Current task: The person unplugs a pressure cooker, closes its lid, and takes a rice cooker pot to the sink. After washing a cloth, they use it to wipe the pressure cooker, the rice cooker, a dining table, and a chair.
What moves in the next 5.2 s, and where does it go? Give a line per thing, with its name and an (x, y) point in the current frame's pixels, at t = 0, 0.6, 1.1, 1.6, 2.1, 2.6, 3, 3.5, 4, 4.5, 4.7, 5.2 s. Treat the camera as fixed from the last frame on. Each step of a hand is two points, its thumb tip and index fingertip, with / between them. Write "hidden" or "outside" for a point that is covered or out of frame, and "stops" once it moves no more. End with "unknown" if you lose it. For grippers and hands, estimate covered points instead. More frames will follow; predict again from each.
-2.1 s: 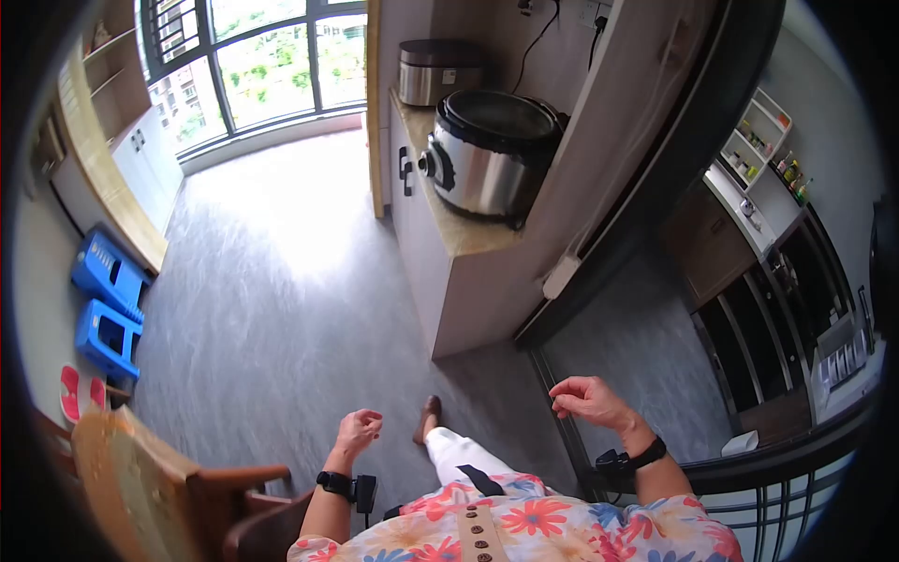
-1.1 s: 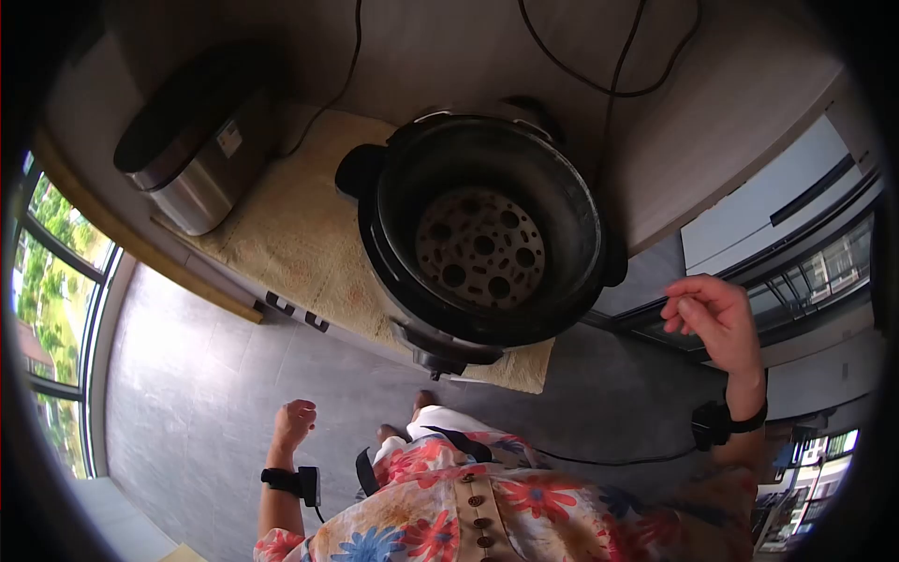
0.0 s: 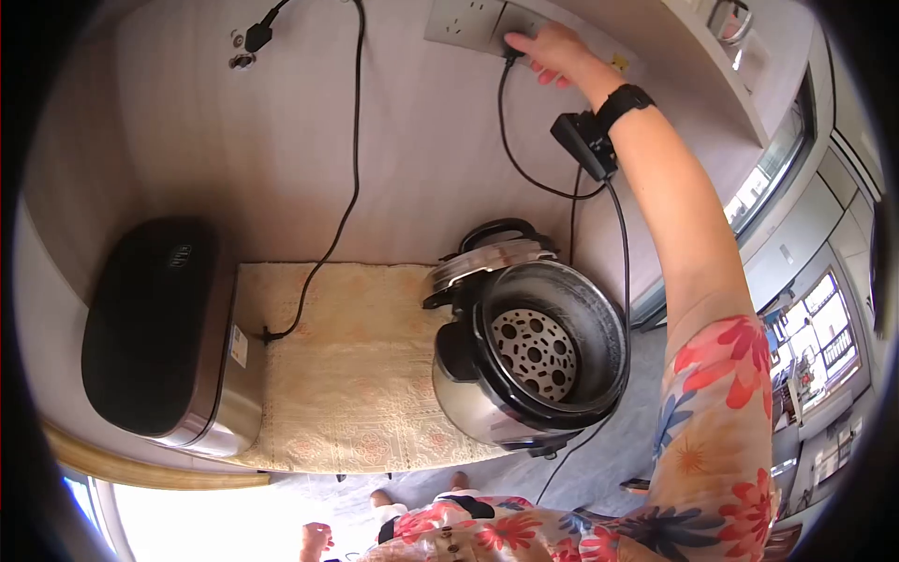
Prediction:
black power cord with plug: (513, 52) (517, 45) (539, 190) (461, 297) stops
steel pressure cooker lid with black handle: (492, 254) (492, 254) (492, 254) (494, 277) (528, 249) (627, 334) (603, 345) (599, 343) (573, 345) (592, 353) (614, 351) (597, 351)
left hand: (328, 532)/(328, 530) (334, 551)/(334, 548) (324, 549)/(324, 548) outside (411, 511)/(413, 490) (460, 457)/(469, 425) (443, 468)/(449, 444) (436, 474)/(442, 453) (420, 476)/(425, 455) (445, 485)/(450, 465) (460, 491)/(466, 472) (443, 494)/(450, 476)
right hand: (509, 41)/(534, 66) (511, 35)/(539, 52) (553, 193)/(579, 201) (536, 236)/(540, 231) (618, 172)/(611, 163) (721, 300)/(725, 275) (700, 322)/(709, 296) (695, 313)/(699, 292) (667, 298)/(671, 289) (693, 303)/(685, 290) (709, 304)/(698, 288) (694, 304)/(689, 296)

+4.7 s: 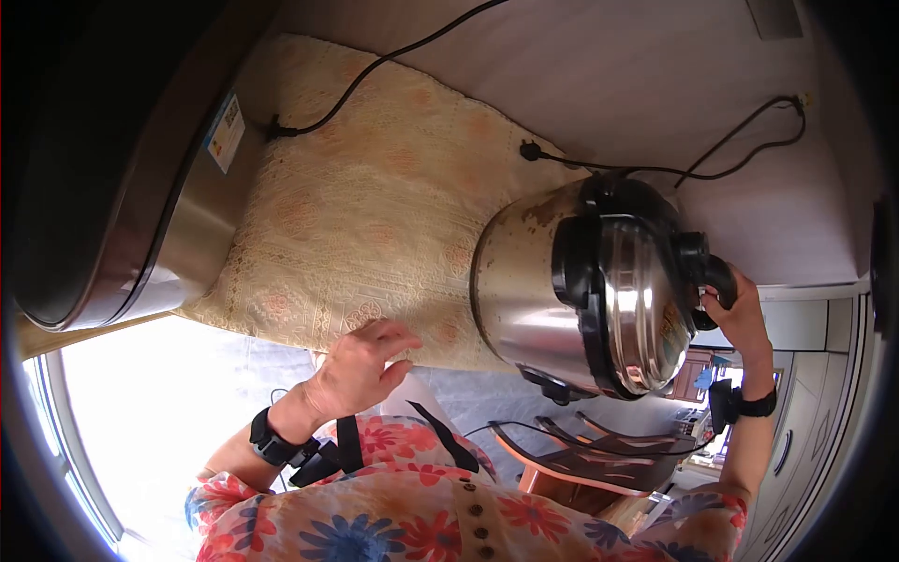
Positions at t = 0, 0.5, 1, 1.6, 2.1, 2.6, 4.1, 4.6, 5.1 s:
black power cord with plug: (531, 150) (531, 150) (531, 150) (531, 150) (531, 150) (531, 184) (707, 263) (723, 246) (723, 246)
steel pressure cooker lid with black handle: (646, 288) (631, 278) (624, 257) (621, 302) stops
black rice cooker lid: (98, 155) (98, 155) (98, 155) (98, 155) (98, 155) (98, 155) (98, 155) (98, 155) (230, 116)
left hand: (404, 365)/(417, 345) (386, 363)/(400, 345) (354, 355)/(363, 339) (298, 343)/(308, 326) (265, 356)/(272, 345) (254, 368)/(261, 356) (268, 355)/(274, 345) (297, 369)/(305, 354) (333, 377)/(342, 359)
right hand: (707, 296)/(706, 276) (696, 287)/(694, 276) (688, 251)/(689, 230) (731, 247)/(718, 217) (687, 188)/(671, 171) (674, 221)/(674, 206) (720, 261)/(717, 247) (761, 257)/(756, 228) (273, 295)/(230, 177)

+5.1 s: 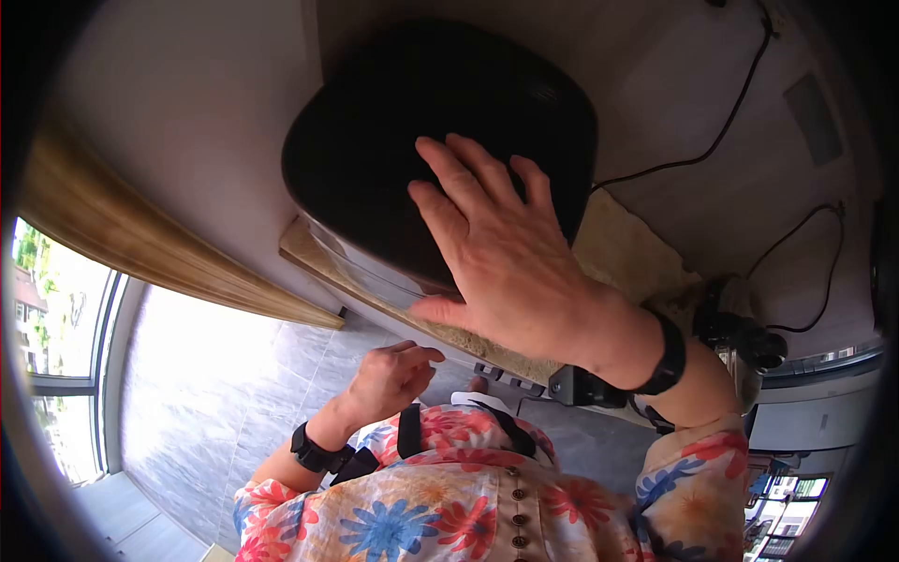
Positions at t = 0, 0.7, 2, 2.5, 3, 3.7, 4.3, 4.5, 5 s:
black rice cooker lid: (435, 140) (584, 40) hidden hidden hidden hidden hidden hidden hidden
black inner pot with rice and white paddle: hidden (475, 190) (439, 313) (512, 278) (549, 248) (497, 182) (526, 184) (569, 203) (571, 162)
left hand: (425, 372)/(438, 358) (330, 251)/(340, 233) (176, 259)/(147, 163) (362, 290)/(365, 246) (454, 257)/(453, 232) (418, 232)/(416, 216) (465, 211)/(450, 217) (507, 245)/(489, 254) (515, 224)/(489, 238)
right hand: (432, 299)/(424, 193) outside (708, 189)/(712, 142) (631, 249)/(639, 223) (629, 244)/(633, 230) (570, 150)/(565, 130) (602, 142)/(593, 127) (633, 151)/(623, 134) (607, 99)/(595, 79)

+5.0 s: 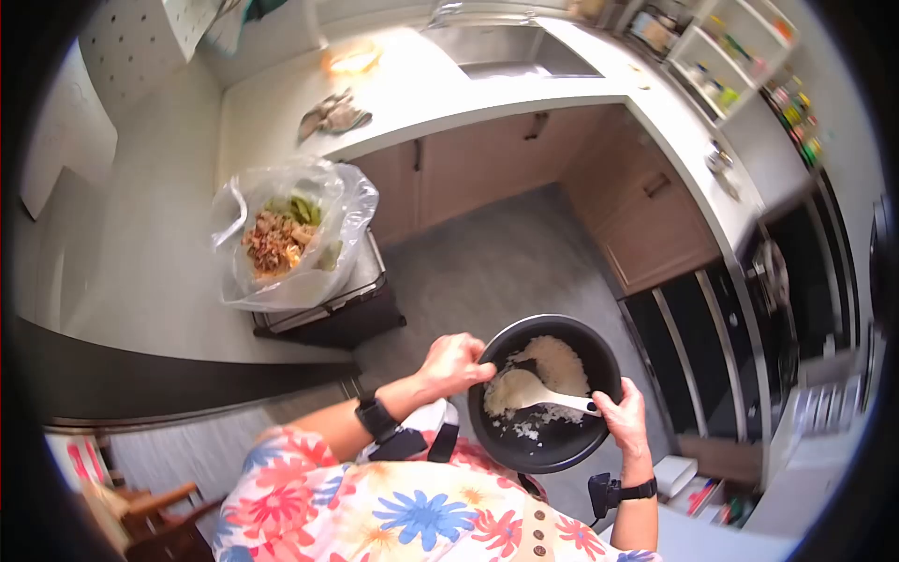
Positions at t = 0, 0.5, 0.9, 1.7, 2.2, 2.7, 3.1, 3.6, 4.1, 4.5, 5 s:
black inner pot with rice and white paddle: (544, 393) (552, 394) (610, 394) (637, 402) (631, 391) (570, 297) (420, 214) (423, 231) stops
beige towel with teal edging: (333, 115) (333, 115) (301, 223) (297, 270) (384, 252) (408, 255) (464, 245) stops
left hand: (492, 371)/(475, 368) (495, 367)/(485, 371) (320, 258)/(323, 240) (273, 273)/(269, 267) (404, 293)/(414, 282) (402, 321)/(405, 312) (386, 312)/(378, 295) (418, 330)/(416, 320) (666, 305)/(662, 301) (679, 247)/(676, 243) (657, 255)/(651, 250)
right hand: (596, 393)/(603, 382) (627, 390)/(626, 376) (682, 370)/(677, 359) (713, 382)/(710, 370) (710, 366)/(706, 354) (646, 242)/(640, 238) (525, 177)/(522, 178) (636, 197)/(622, 190) (783, 214)/(777, 210) (781, 176)/(773, 169) (782, 202)/(777, 200)

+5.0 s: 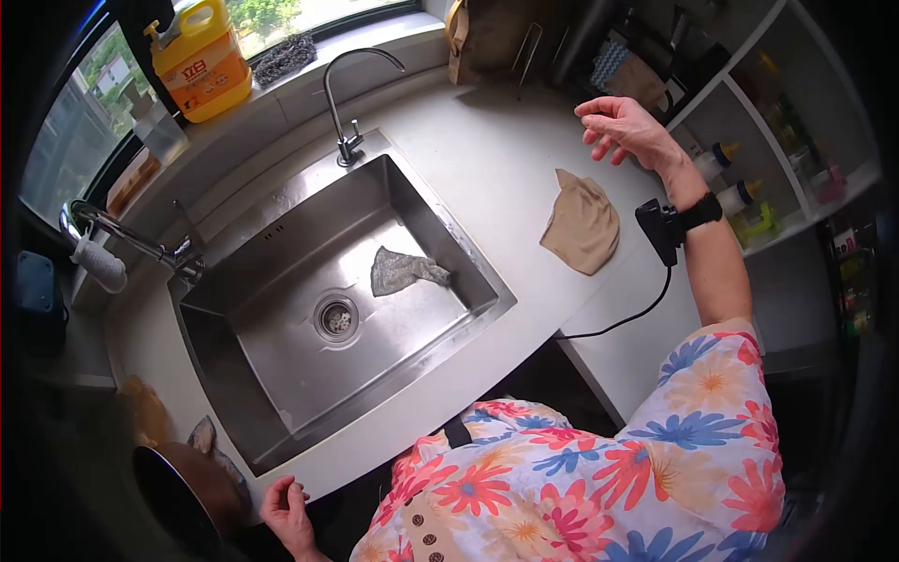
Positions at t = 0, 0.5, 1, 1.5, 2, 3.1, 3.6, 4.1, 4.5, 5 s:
white cloth: hidden hidden (729, 355) (724, 369) (730, 369) (229, 329) (239, 307) (206, 330) (227, 333) (232, 330)
left hand: (295, 485)/(291, 476) (378, 351)/(376, 347) (464, 358)/(462, 353) (573, 437)/(571, 436) (607, 432)/(603, 426) (234, 345)/(228, 340) (240, 314)/(242, 306) (212, 349)/(203, 341) (234, 349)/(236, 344) (229, 339)/(231, 334)
right hand: (584, 123)/(578, 117) (592, 286)/(586, 277) (700, 391)/(700, 387) (725, 367)/(739, 362) (745, 369)/(730, 363) (235, 314)/(234, 307) (245, 310)/(242, 299) (215, 321)/(209, 311) (231, 335)/(233, 328) (237, 337)/(239, 332)

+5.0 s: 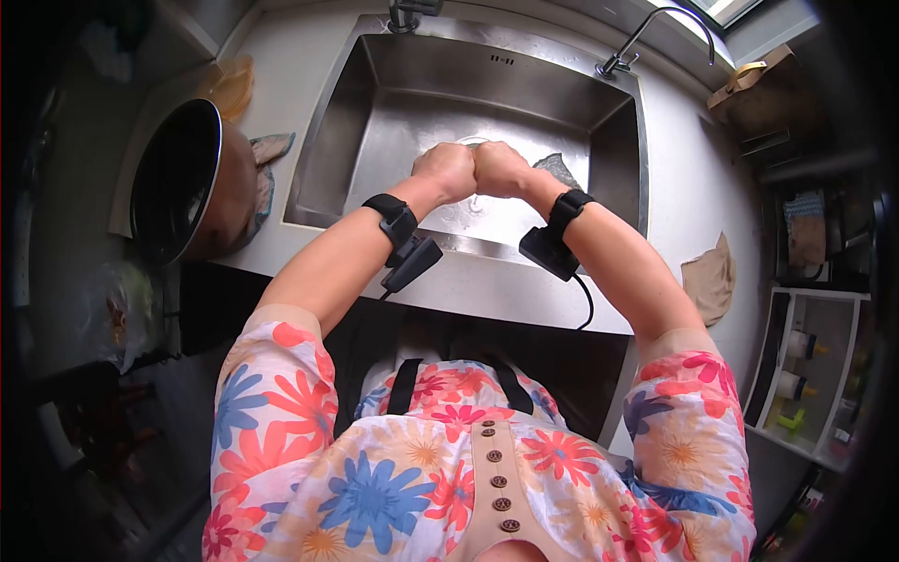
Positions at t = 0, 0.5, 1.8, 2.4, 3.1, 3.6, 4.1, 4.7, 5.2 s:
white cloth: (475, 169) (364, 186) outside outside hidden hidden hidden hidden hidden
left hand: (467, 179)/(463, 173) (357, 234)/(356, 168) outside outside unknown
right hand: (478, 181)/(475, 175) (369, 180)/(386, 151) outside outside unknown

